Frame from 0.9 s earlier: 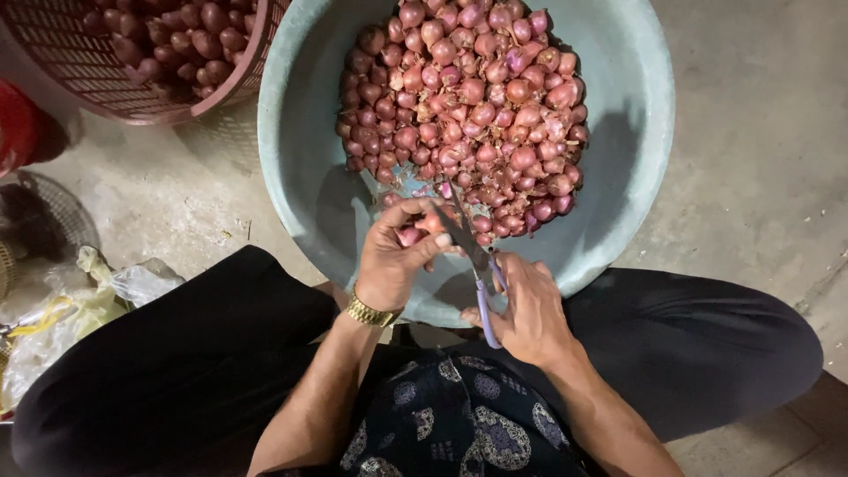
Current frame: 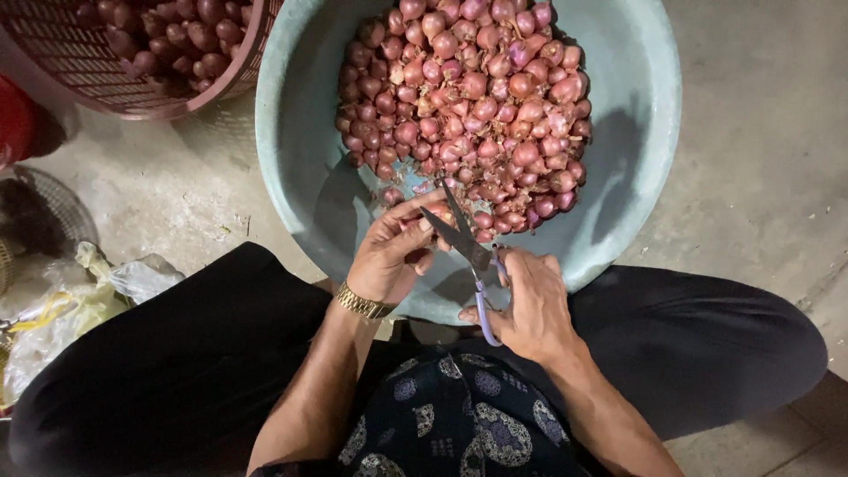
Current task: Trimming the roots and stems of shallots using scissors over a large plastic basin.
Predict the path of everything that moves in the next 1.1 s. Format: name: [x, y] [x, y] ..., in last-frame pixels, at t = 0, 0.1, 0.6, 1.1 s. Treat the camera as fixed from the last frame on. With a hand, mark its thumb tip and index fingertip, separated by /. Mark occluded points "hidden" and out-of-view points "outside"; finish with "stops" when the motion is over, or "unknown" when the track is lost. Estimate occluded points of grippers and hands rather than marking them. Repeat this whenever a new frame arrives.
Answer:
reddish shallot: [439, 215] [437, 214] [225, 52] hidden
left hand: [426, 223]/[437, 192] [427, 224]/[436, 193] [254, 108]/[257, 83] [422, 221]/[413, 189]
right hand: [455, 316]/[497, 277] [459, 309]/[498, 283] [475, 292]/[491, 286] [460, 307]/[476, 271]

